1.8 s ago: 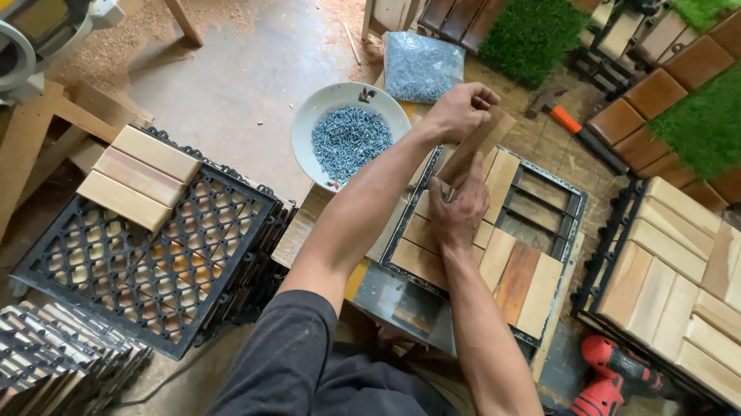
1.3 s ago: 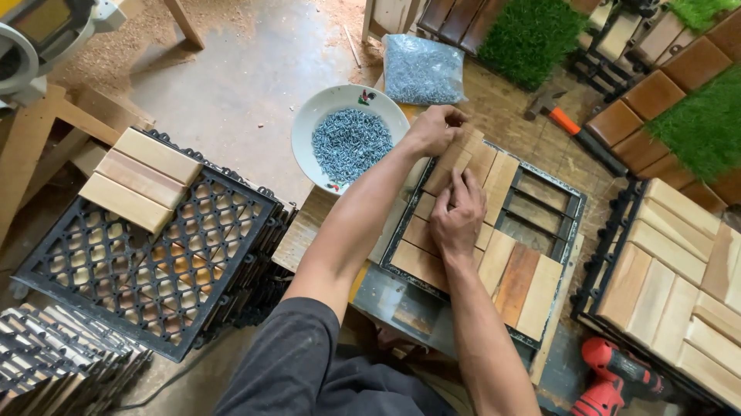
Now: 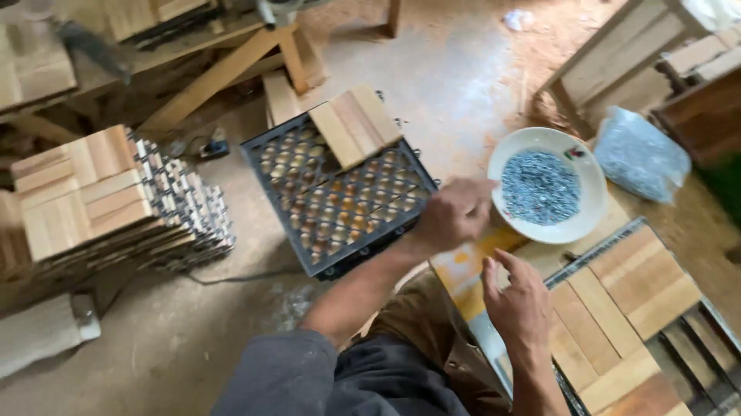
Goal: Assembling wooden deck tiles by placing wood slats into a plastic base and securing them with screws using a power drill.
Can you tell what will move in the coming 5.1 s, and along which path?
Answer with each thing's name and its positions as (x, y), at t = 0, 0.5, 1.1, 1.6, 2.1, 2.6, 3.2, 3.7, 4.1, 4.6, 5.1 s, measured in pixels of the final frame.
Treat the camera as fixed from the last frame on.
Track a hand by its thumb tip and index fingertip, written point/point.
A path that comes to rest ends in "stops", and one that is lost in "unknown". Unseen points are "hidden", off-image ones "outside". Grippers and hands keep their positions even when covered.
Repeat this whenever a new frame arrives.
yellowish wooden slat: (336, 135) (337, 140) (508, 225) (678, 374) (685, 375) (678, 359) stops
pinkish striped wooden slat: (358, 125) (358, 125) (358, 125) (358, 125) (358, 125) (358, 125) (358, 125) (357, 135) (401, 166) (680, 348) (710, 354)
left hand: (482, 202)/(498, 184) (325, 134)/(320, 115) (529, 211)/(528, 178) (673, 364)/(674, 338) (675, 373)/(684, 355) (597, 361)/(634, 358) (343, 136)/(331, 112) (341, 124)/(332, 105) (383, 143)/(377, 136) (662, 320)/(659, 297) (680, 340)/(685, 311)
right hand: (489, 263)/(495, 251) (327, 192)/(344, 156) (503, 256)/(532, 233) (678, 404)/(716, 396) (658, 380)/(696, 382) (597, 365)/(637, 359) (377, 201)/(392, 167) (365, 181)/(390, 143) (422, 191)/(428, 176) (688, 367)/(737, 377) (709, 371)/(739, 377)

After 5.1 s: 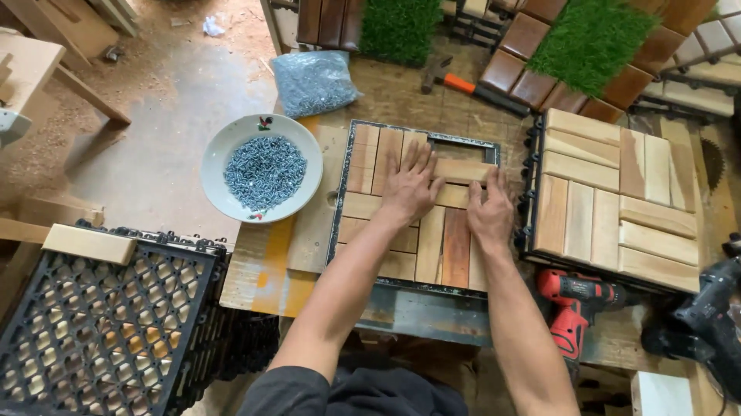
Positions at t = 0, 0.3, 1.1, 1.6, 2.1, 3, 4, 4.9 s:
pale tan wooden slat: (89, 244) (89, 244) (89, 244) (83, 241) (85, 283) (459, 150) stops
left hand: (444, 179)/(436, 155) (456, 198)/(444, 161) (336, 294)/(317, 250) (147, 286)/(84, 289) (131, 291)/(56, 299) (442, 160)/(433, 138) (419, 240)/(419, 204) (390, 295)/(380, 245)
right hand: (473, 181)/(493, 165) (460, 189)/(488, 177) (331, 263)/(336, 226) (122, 277)/(106, 247) (127, 272)/(133, 262) (474, 163)/(490, 148) (416, 222)/(436, 191) (393, 286)/(400, 243)

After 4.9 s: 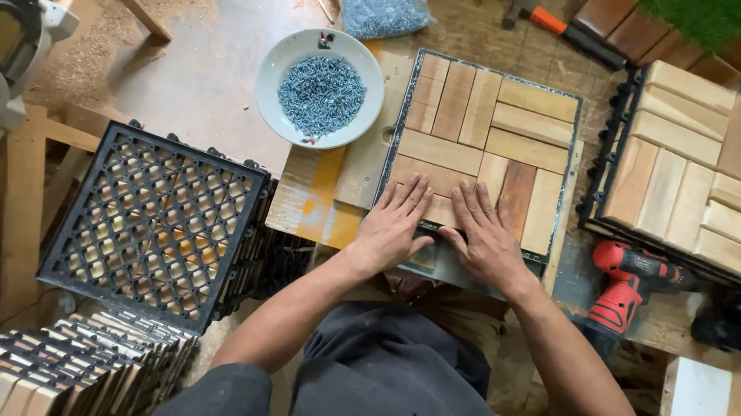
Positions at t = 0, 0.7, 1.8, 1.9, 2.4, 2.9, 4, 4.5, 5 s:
black plastic grid base: (154, 225) (154, 225) (286, 154) (313, 155) (475, 165) (480, 158) (482, 151) (479, 154) (481, 158)
left hand: (434, 243)/(430, 192) (227, 297)/(197, 278) (269, 274)/(246, 247) (279, 268)/(256, 236) (401, 179)/(389, 151) (407, 156)/(396, 136) (500, 160)/(475, 119) (499, 160)/(475, 119) (522, 87)/(511, 76)
right hand: (440, 234)/(454, 191) (254, 261)/(221, 241) (406, 230)/(398, 208) (457, 230)/(449, 205) (538, 271)/(557, 256) (536, 258)/(557, 246) (541, 238)/(567, 220) (533, 124)/(571, 112) (541, 119)/(573, 110)

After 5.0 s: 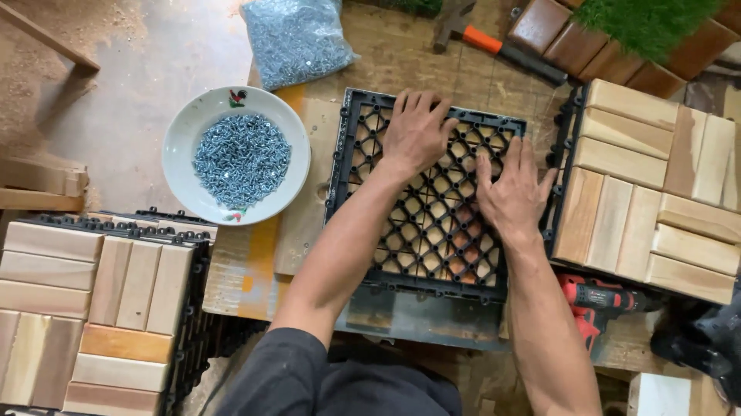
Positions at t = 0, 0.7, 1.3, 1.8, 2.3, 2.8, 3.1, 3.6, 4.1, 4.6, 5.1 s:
black plastic grid base: (426, 193) (426, 198) (426, 196) (426, 194) (428, 191) (422, 194) (427, 195) (430, 195) (425, 199) (430, 170) (425, 179)
square metal jig frame: (426, 194) (426, 194) (426, 194) (426, 194) (426, 194) (426, 194) (426, 194) (426, 194) (427, 197) (430, 171) (424, 183)
left hand: (459, 117)/(449, 102) (460, 104)/(441, 114) (461, 108)/(441, 106) (408, 182)/(382, 140) (411, 183)/(383, 136) (413, 233)/(384, 177) (416, 234)/(387, 179) (417, 235)/(389, 179) (391, 313)/(378, 233) (388, 262)/(380, 203) (287, 220)/(261, 189)
right hand: (479, 156)/(514, 139) (509, 124)/(525, 126) (438, 238)/(468, 197) (438, 232)/(467, 195) (436, 159)/(458, 119) (434, 158)/(456, 120) (432, 206)/(452, 163) (441, 249)/(457, 208) (434, 285)/(453, 239) (435, 255)/(449, 214) (501, 302)/(525, 275)

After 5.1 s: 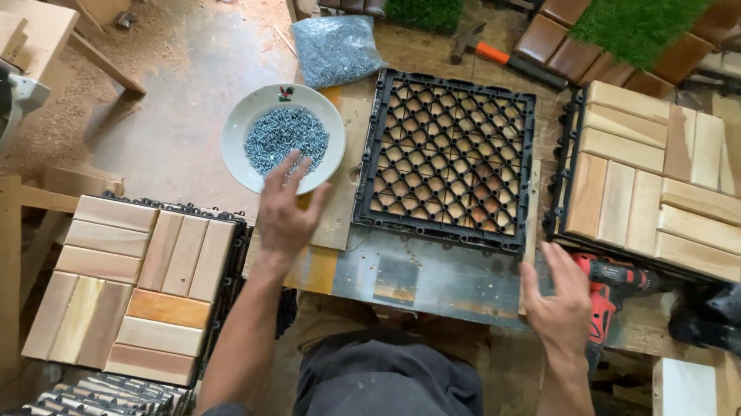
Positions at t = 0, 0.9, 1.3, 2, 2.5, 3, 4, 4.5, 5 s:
red and black cordless drill: (602, 287) (604, 314) (660, 340) (448, 287) (436, 283) (450, 290) (452, 188) (422, 178) (427, 192)
small silver screw: hidden hidden hidden (277, 126) (314, 147) (358, 201) (362, 206) hidden hidden
left hand: (329, 186)/(309, 158) (294, 153)/(292, 141) (285, 140)/(288, 129) (284, 127)/(282, 123) (308, 149)/(319, 150) (357, 192)/(367, 198) (408, 223)/(399, 166) (408, 224)/(397, 166) (403, 232)/(393, 166)
right hand: (522, 269)/(544, 244) (584, 308)/(666, 284) (641, 369)/(606, 322) (440, 290)/(431, 264) (430, 294)/(438, 237) (442, 311)/(459, 243) (415, 210)/(415, 178) (388, 215)/(385, 180) (407, 234)/(391, 174)

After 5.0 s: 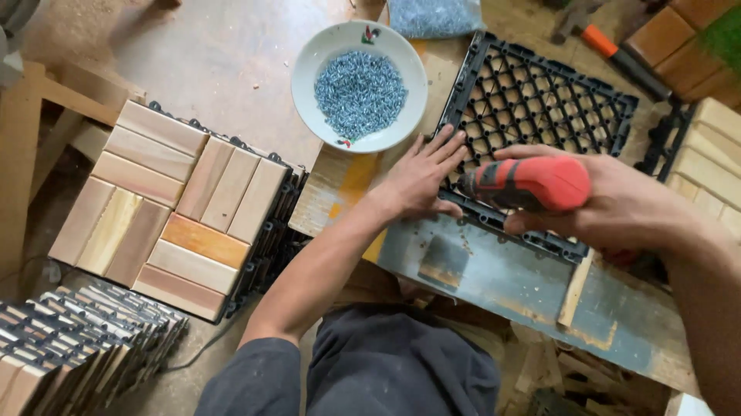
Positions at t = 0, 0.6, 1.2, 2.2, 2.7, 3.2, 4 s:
red and black cordless drill: (542, 188) (600, 301) (615, 302) (654, 252) (614, 208) (603, 198) (661, 287)
small silver screw: hidden (368, 97) (493, 184) (525, 214) hidden hidden hidden
left hand: (463, 219)/(469, 146) (379, 97)/(377, 90) (469, 168)/(476, 172) (504, 238)/(503, 154) (507, 231)/(502, 154) (505, 231)/(500, 155) (375, 95)/(366, 97)
right hand: (509, 229)/(491, 158) (613, 313)/(580, 273) (619, 323)/(588, 248) (612, 252)/(600, 210) (561, 225)/(556, 196) (557, 225)/(555, 200) (637, 296)/(637, 237)

